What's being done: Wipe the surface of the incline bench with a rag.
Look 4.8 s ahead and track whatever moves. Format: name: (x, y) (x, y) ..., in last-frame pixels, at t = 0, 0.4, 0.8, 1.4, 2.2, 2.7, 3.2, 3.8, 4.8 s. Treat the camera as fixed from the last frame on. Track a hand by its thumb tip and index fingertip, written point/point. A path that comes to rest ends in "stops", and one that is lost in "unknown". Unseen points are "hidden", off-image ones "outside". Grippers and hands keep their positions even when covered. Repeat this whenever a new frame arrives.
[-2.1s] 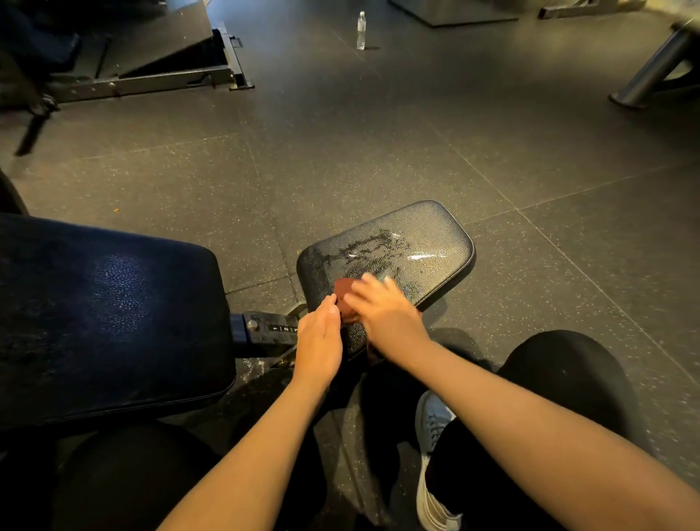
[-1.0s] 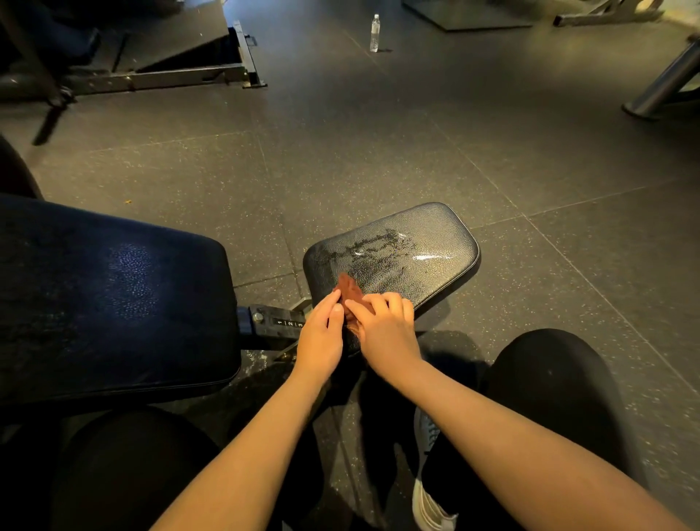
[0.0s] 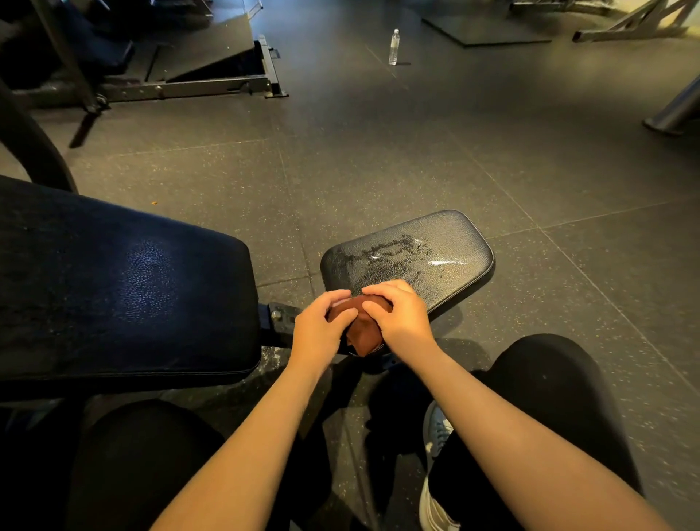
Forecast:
reddish-brown rag: (362, 324) (364, 331) (361, 328) (360, 318) (379, 282) (370, 275) (363, 263) (357, 278) (335, 249)
left hand: (352, 311)/(351, 291) (357, 309)/(360, 298) (346, 303)/(358, 295) (341, 303)/(346, 295) (347, 295)/(358, 296) (334, 289)/(341, 284) (335, 279)/(341, 273) (334, 279)/(341, 276) (317, 271)/(332, 267)
right hand: (368, 303)/(365, 291) (368, 299)/(367, 294) (363, 320)/(353, 298) (365, 319)/(366, 298) (363, 315)/(361, 295) (380, 288)/(373, 271) (369, 276)/(365, 255) (351, 295)/(347, 278) (340, 255)/(336, 245)

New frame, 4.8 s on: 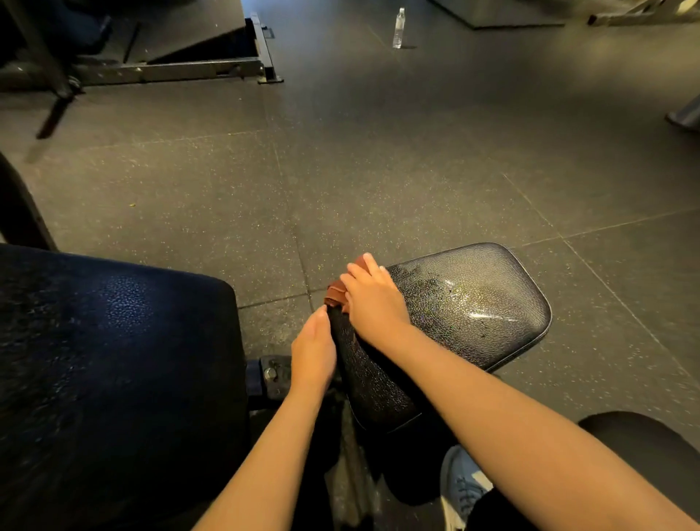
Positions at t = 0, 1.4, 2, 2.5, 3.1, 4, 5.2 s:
reddish-brown rag: (343, 286) (382, 341) (420, 349) (448, 364) (459, 371) (520, 329) (480, 349)
left hand: (322, 315)/(340, 309) (366, 351)/(374, 347) (390, 377)/(391, 359) (401, 378)/(399, 355) (439, 367)/(452, 366) (461, 356)/(462, 337) (459, 349)/(460, 335)
right hand: (350, 294)/(344, 279) (394, 361)/(393, 329) (431, 369)/(435, 338) (454, 383)/(464, 354) (461, 384)/(469, 356) (533, 336)/(540, 318) (479, 372)/(482, 349)

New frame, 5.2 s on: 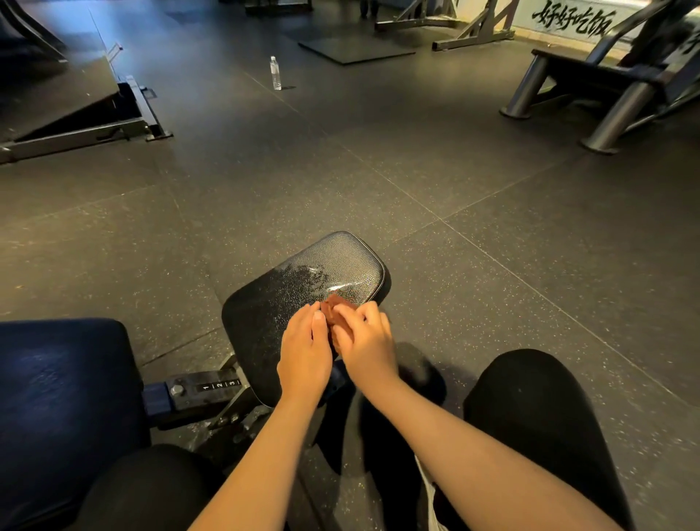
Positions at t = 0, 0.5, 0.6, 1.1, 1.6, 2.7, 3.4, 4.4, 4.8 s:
reddish-brown rag: (335, 310) (337, 308) (332, 314) (345, 300) (322, 309) (346, 297) (341, 289) (309, 272) (293, 268)
left hand: (313, 313)/(323, 306) (312, 316)/(328, 318) (310, 317)/(325, 328) (299, 315)/(305, 303) (289, 314)/(298, 301) (337, 305)/(341, 281) (338, 302)/(341, 281) (315, 278)/(310, 257) (292, 270)/(289, 254)
right hand: (338, 328)/(337, 309) (336, 326)/(336, 307) (332, 334)/(329, 315) (342, 329)/(336, 314) (323, 336)/(315, 324) (360, 287)/(352, 281) (359, 291)/(358, 277) (329, 269)/(322, 265) (318, 272)/(315, 269)

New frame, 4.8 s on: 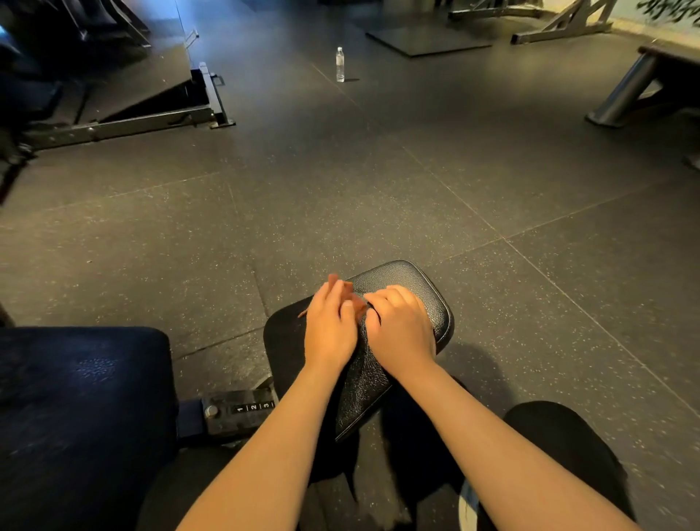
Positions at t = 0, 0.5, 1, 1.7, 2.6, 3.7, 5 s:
reddish-brown rag: (346, 297) (346, 297) (345, 296) (403, 305) (396, 279) (453, 324) (424, 279)
left hand: (344, 300)/(342, 280) (347, 303)/(347, 289) (344, 304)/(348, 286) (407, 327)/(408, 298) (395, 286)/(399, 267) (434, 309)/(450, 293) (388, 301)/(394, 285)
right hand: (374, 309)/(370, 302) (372, 308)/(366, 302) (380, 306)/(372, 297) (427, 317)/(419, 300) (426, 292)/(424, 278) (447, 312)/(449, 285) (411, 289)/(401, 278)

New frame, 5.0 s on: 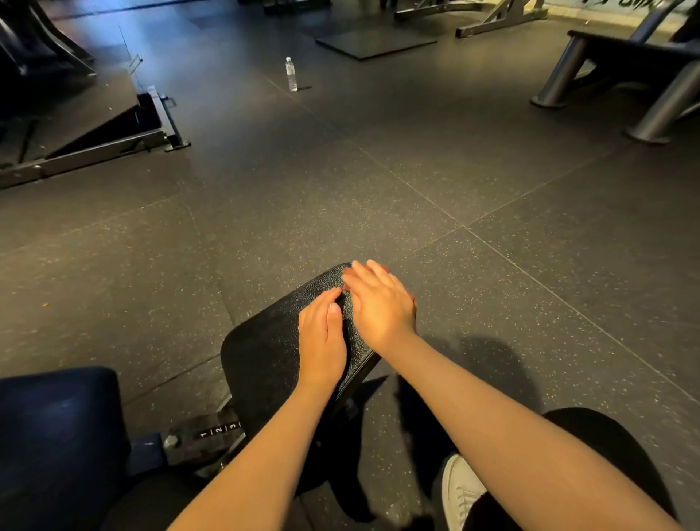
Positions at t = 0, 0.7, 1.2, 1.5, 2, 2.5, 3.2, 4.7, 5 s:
reddish-brown rag: (366, 279) (362, 342) (348, 323) (333, 316) (315, 313) (336, 340) (372, 334) (298, 297) (279, 299)
left hand: (330, 306)/(338, 289) (303, 360)/(308, 341) (293, 351)/(290, 335) (284, 343)/(286, 328) (274, 347)/(275, 327) (302, 376)/(292, 349) (310, 385)/(307, 356) (269, 340)/(258, 322) (255, 341)/(252, 320)
right hand: (354, 290)/(346, 281) (332, 379)/(318, 359) (326, 347)/(313, 335) (304, 338)/(291, 323) (293, 344)/(287, 339) (325, 377)/(312, 354) (349, 359)/(344, 332) (293, 314)/(276, 303) (258, 330)/(256, 320)

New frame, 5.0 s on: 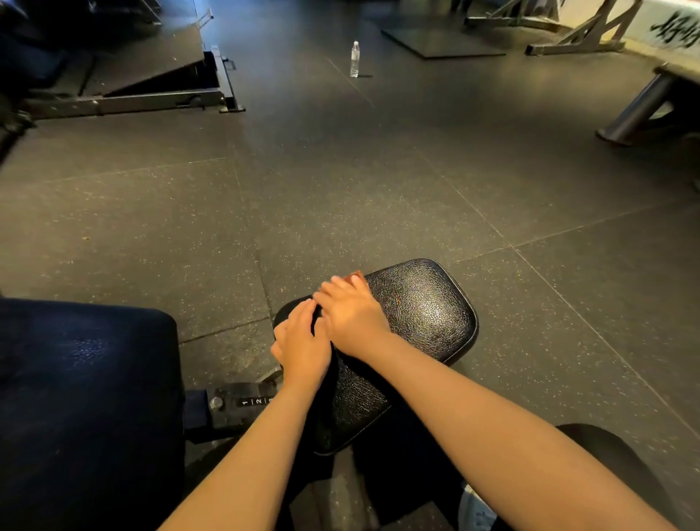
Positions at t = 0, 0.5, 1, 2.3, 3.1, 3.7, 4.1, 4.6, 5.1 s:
reddish-brown rag: (348, 281) (338, 303) (386, 296) (433, 276) (427, 272) (376, 237) outside outside outside
left hand: (316, 319)/(315, 297) (307, 344)/(299, 322) (347, 348)/(341, 319) (405, 334)/(395, 306) (413, 304)/(411, 277) (361, 210)/(364, 205) outside outside outside
right hand: (323, 309)/(319, 298) (327, 334)/(317, 325) (376, 314)/(363, 296) (427, 299)/(417, 281) (433, 285)/(418, 271) (372, 203)/(356, 196) outside outside outside

